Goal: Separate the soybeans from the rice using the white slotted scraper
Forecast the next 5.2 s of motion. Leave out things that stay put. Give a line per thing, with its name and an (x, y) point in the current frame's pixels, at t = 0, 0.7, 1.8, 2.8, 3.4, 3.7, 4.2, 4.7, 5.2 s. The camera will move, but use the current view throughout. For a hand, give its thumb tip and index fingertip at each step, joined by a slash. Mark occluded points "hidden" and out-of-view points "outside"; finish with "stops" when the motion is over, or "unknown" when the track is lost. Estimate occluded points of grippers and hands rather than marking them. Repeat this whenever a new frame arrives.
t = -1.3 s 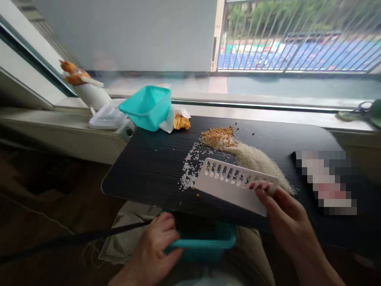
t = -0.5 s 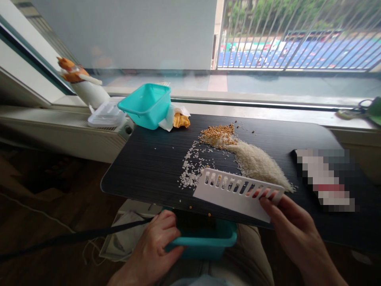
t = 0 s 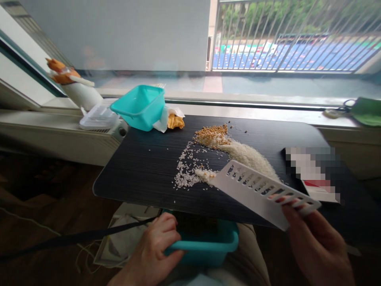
white slotted scraper: (264, 193) (251, 186) (256, 187) (254, 192) (258, 197) (258, 199) (253, 195) (251, 201) (253, 200)
right hand: (284, 206)/(282, 198) (272, 192)/(269, 189) (278, 194)/(276, 190) (278, 198)/(275, 191) (284, 202)/(279, 196) (282, 204)/(279, 197) (277, 201)/(274, 195) (276, 206)/(271, 200) (276, 205)/(273, 198)

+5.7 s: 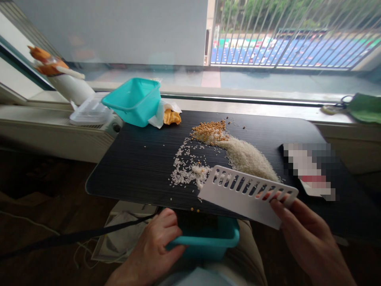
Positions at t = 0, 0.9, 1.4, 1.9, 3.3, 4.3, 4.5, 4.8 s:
white slotted scraper: (247, 195) (245, 199) (240, 206) (237, 203) (241, 186) (236, 156) (230, 156) (232, 166)
right hand: (271, 199)/(267, 193) (270, 204)/(266, 196) (266, 213)/(260, 204) (257, 219)/(252, 209) (265, 192)/(259, 187) (254, 154)/(251, 152) (250, 153)/(245, 152) (254, 163)/(248, 159)

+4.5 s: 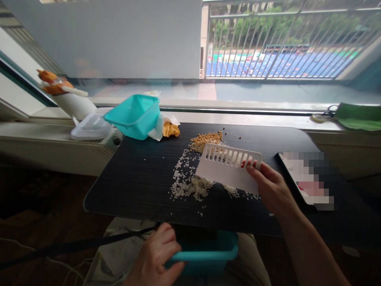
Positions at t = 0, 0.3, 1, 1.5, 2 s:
white slotted scraper: (228, 168) (230, 177) (235, 181) (206, 212) (172, 206)
teal plastic tub: (200, 250) (200, 251) (200, 251) (186, 248) (184, 252)
left hand: (174, 254)/(175, 265) (174, 254)/(175, 266) (176, 253)/(175, 266) (163, 252)/(163, 266) (169, 253)/(167, 264)
right hand: (246, 164)/(242, 163) (251, 174)/(245, 169) (256, 180)/(249, 175) (229, 215)/(219, 211) (194, 227)/(181, 213)

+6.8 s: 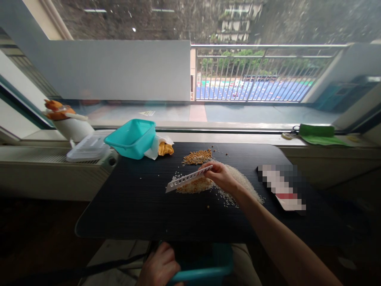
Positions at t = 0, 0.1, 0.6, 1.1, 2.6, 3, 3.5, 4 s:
white slotted scraper: (189, 179) (189, 179) (244, 197) (274, 234) (239, 207) (238, 215) (214, 227) (227, 186)
teal plastic tub: (199, 266) (201, 267) (228, 272) (235, 277) (200, 269) (200, 268) (194, 270) (196, 267)
left hand: (179, 273)/(175, 283) (181, 273)/(177, 283) (206, 275)/outside (211, 280)/outside (177, 271)/outside (177, 270)/outside (171, 273)/outside (173, 273)/(174, 285)
right hand: (205, 174)/(199, 173) (204, 173)/(199, 172) (264, 198)/(258, 192) (299, 234)/(288, 228) (256, 208)/(252, 205) (259, 216)/(253, 214) (235, 217)/(228, 216) (240, 185)/(238, 186)

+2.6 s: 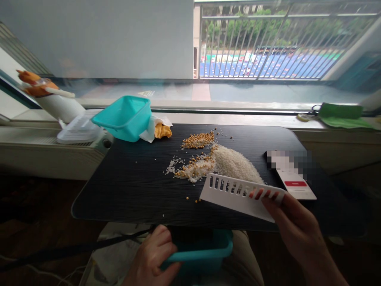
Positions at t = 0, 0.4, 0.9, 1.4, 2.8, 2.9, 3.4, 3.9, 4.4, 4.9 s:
white slotted scraper: (242, 196) (240, 204) (213, 216) (230, 173) (212, 197) (213, 207) (217, 172) (223, 180) (213, 175) (196, 185)
teal plastic tub: (196, 250) (196, 250) (191, 251) (193, 248) (189, 248) stops
left hand: (174, 252)/(174, 266) (174, 251)/(173, 267) (167, 254)/(169, 267) (169, 253)/(170, 264) (166, 252)/(166, 264) stops
right hand: (263, 198)/(257, 194) (265, 207)/(258, 203) (237, 207)/(229, 205) (245, 172)/(242, 173) (234, 193)/(228, 192) (234, 193)/(228, 193) (235, 171)/(231, 172) (242, 177)/(239, 179) (230, 173)/(227, 173) (215, 179)/(209, 183)

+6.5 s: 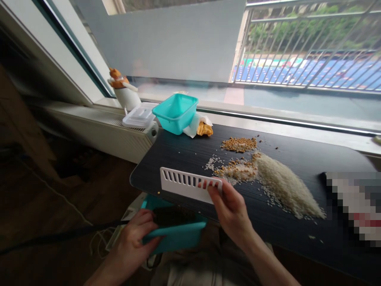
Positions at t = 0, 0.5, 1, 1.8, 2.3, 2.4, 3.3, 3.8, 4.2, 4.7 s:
white slotted scraper: (190, 185) (207, 214) (285, 200) (256, 182) (253, 191) (246, 198) (224, 200) (265, 188) (262, 191) (252, 214)
teal plastic tub: (173, 226) (173, 228) (224, 249) (216, 243) (205, 238) (204, 237) (192, 231) (208, 241) stops
left hand: (160, 229)/(158, 240) (160, 230)/(158, 242) (198, 245)/(199, 255) (194, 239)/(194, 249) (186, 234)/(187, 247) (184, 233)/(186, 245) (176, 230)/(175, 241) (186, 237)/(189, 249) stops
right hand: (210, 186)/(203, 186) (230, 217)/(224, 211) (311, 208)/(305, 203) (276, 185)/(270, 183) (276, 196)/(267, 193) (272, 200)/(263, 199) (251, 197)/(241, 197) (286, 192)/(279, 189) (285, 196)/(277, 193) (281, 214)/(273, 209)

